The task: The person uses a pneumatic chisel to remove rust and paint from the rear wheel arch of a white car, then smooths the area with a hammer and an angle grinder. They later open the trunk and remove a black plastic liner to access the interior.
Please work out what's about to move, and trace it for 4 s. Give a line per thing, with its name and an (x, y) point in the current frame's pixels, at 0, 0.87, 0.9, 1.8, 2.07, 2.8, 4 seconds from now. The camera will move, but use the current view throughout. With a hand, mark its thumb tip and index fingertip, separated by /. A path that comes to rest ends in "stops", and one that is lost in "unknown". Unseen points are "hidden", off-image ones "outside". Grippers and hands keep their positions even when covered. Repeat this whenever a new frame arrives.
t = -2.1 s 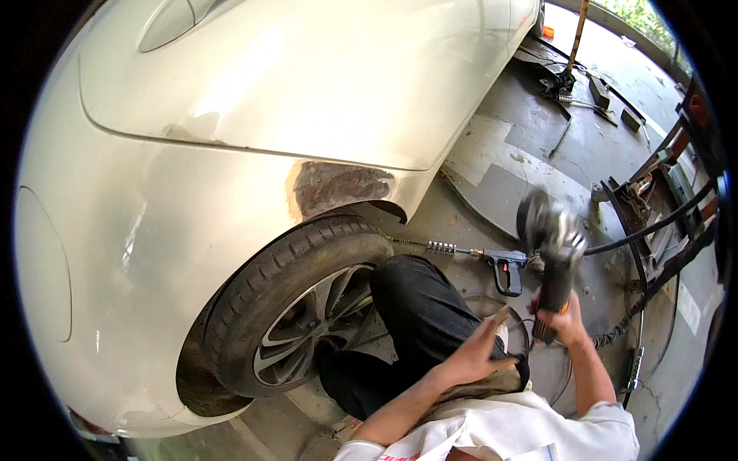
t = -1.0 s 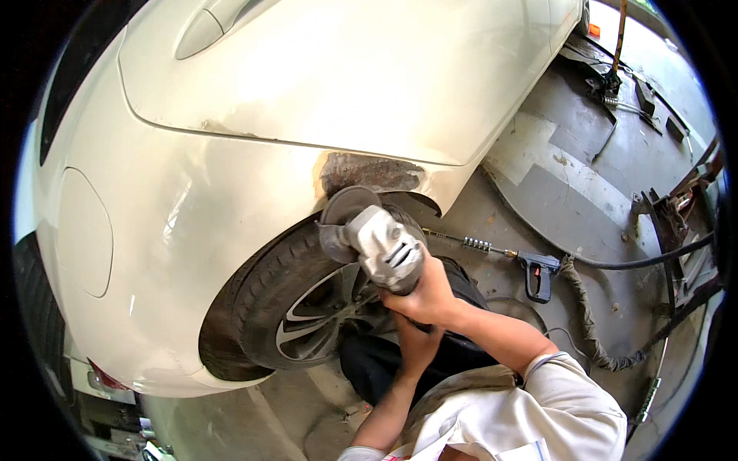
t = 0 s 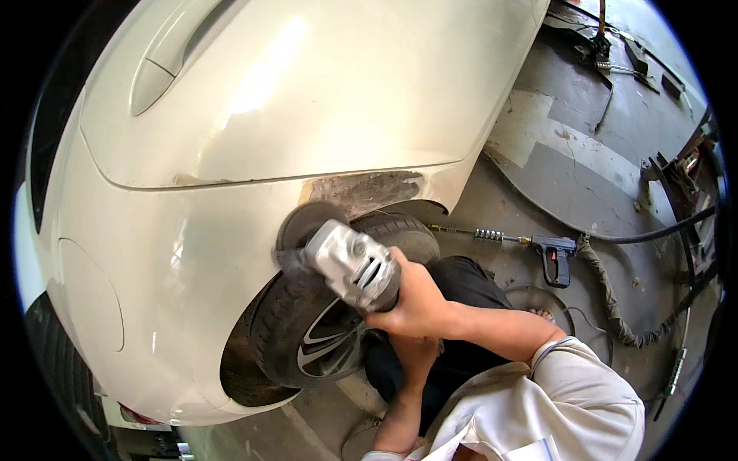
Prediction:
angle grinder: (361, 274) (350, 286) (346, 291) (374, 268) (369, 277) (378, 270) (340, 300)
left hand: (435, 314)/(405, 297) (425, 326)/(381, 310) (425, 326)/(381, 310) (435, 324)/(392, 303) (433, 325)/(393, 304) (420, 329)/(382, 304) (408, 334)/(369, 317)
right hand: (369, 313)/(374, 262) (364, 315)/(370, 266) (364, 320)/(368, 272) (381, 302)/(397, 260) (379, 309)/(387, 265) (374, 301)/(385, 260) (359, 326)/(368, 279)

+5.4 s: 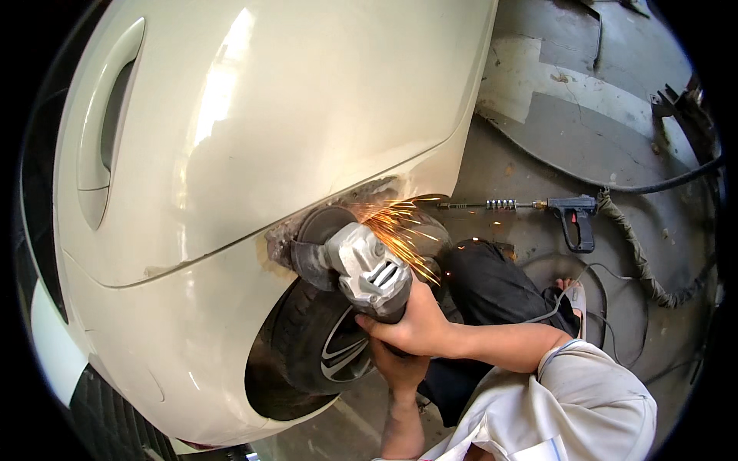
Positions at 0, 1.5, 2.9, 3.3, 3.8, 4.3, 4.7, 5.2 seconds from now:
angle grinder: (372, 277) (395, 269) (373, 294) (386, 267) (340, 331) (338, 326) (365, 285) (383, 263)
left hand: (429, 330)/(387, 314) (454, 316)/(409, 298) (450, 324)/(407, 310) (450, 325)/(407, 307) (439, 331)/(395, 317) (443, 328)/(398, 314) (451, 319)/(410, 302) (459, 316)/(411, 295)
right hand: (362, 326)/(375, 279) (394, 307)/(403, 261) (387, 329)/(389, 281) (387, 319)/(390, 273) (371, 356)/(368, 306) (370, 349)/(370, 301) (386, 327)/(385, 280) (393, 306)/(397, 262)

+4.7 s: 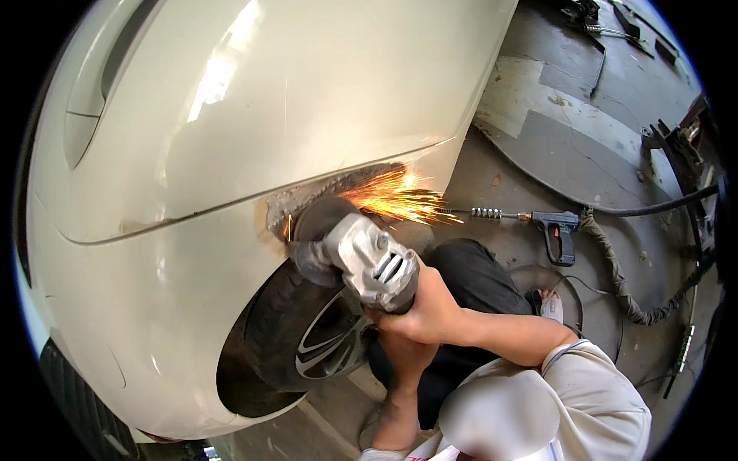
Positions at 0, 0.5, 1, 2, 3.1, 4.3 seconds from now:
angle grinder: (374, 265) (401, 241) (395, 247) (450, 242) (609, 182) (607, 190)
left hand: (438, 318)/(397, 297) (447, 314)/(399, 290) (430, 325)/(386, 303) (465, 319)/(423, 287) (281, 354)/(260, 355) (338, 328)/(333, 312)
right hand: (377, 318)/(379, 269) (387, 297)/(394, 250) (377, 305)/(388, 256) (424, 266)/(430, 245) (600, 189)/(611, 180) (476, 279)/(472, 289)

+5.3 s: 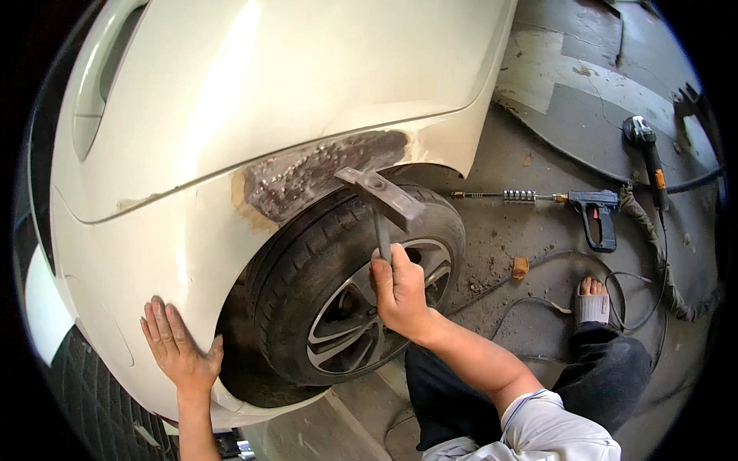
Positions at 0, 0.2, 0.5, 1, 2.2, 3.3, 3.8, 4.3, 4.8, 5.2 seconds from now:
body hammer: (382, 228) (394, 233) (422, 245) (412, 234) (378, 242) (410, 213) (424, 213) (417, 200) (413, 197) (437, 197)
right hand: (374, 260)/(376, 262) (378, 264)/(380, 263) (389, 270)/(388, 270) (382, 259)/(380, 261) (360, 262)/(361, 265) (387, 232)/(385, 241) (394, 228)/(394, 233) (393, 219)/(397, 225) (400, 222)/(402, 229) (410, 218)/(409, 226)

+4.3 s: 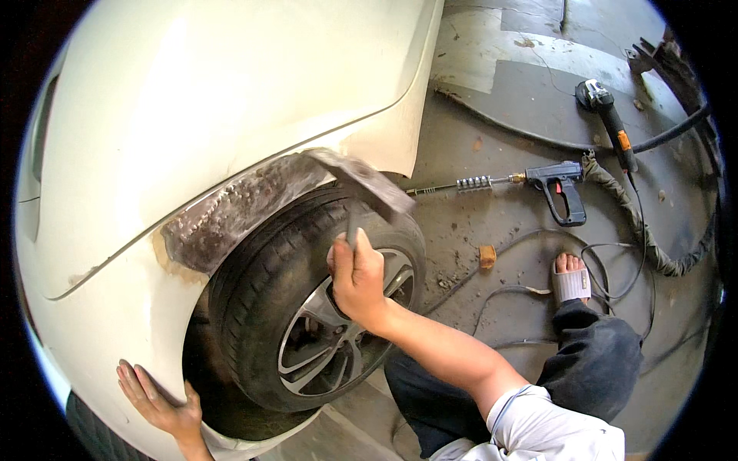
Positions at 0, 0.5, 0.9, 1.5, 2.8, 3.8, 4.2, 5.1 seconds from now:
body hammer: (353, 216) (349, 212) (374, 208) (348, 213) (433, 244) (419, 279) (450, 295) (497, 305)
right hand: (331, 241)/(337, 246) (340, 241)/(344, 248) (348, 236)/(350, 244) (341, 237)/(348, 238) (419, 247)/(414, 259) (401, 282)/(402, 290) (441, 303)/(446, 307) (521, 304)/(514, 298)

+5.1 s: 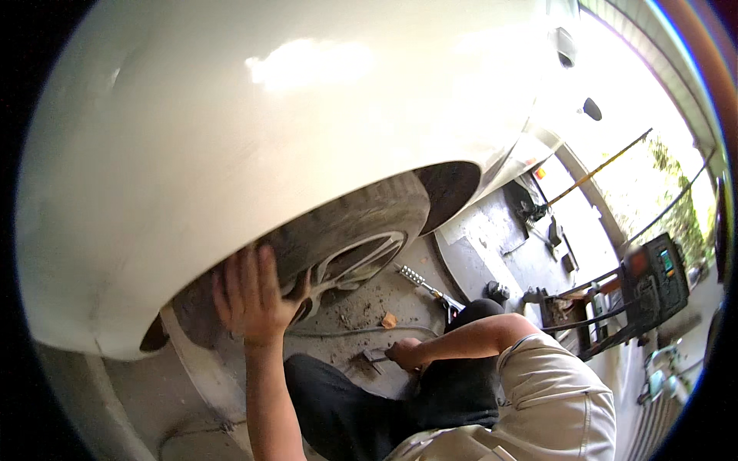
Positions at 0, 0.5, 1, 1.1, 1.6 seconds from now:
body hammer: (382, 358) (436, 356) outside hidden hidden
left hand: (302, 271)/(260, 246) (325, 348)/(288, 335) unknown
right hand: (406, 363)/(398, 359) (461, 372)/(462, 372) outside outside unknown

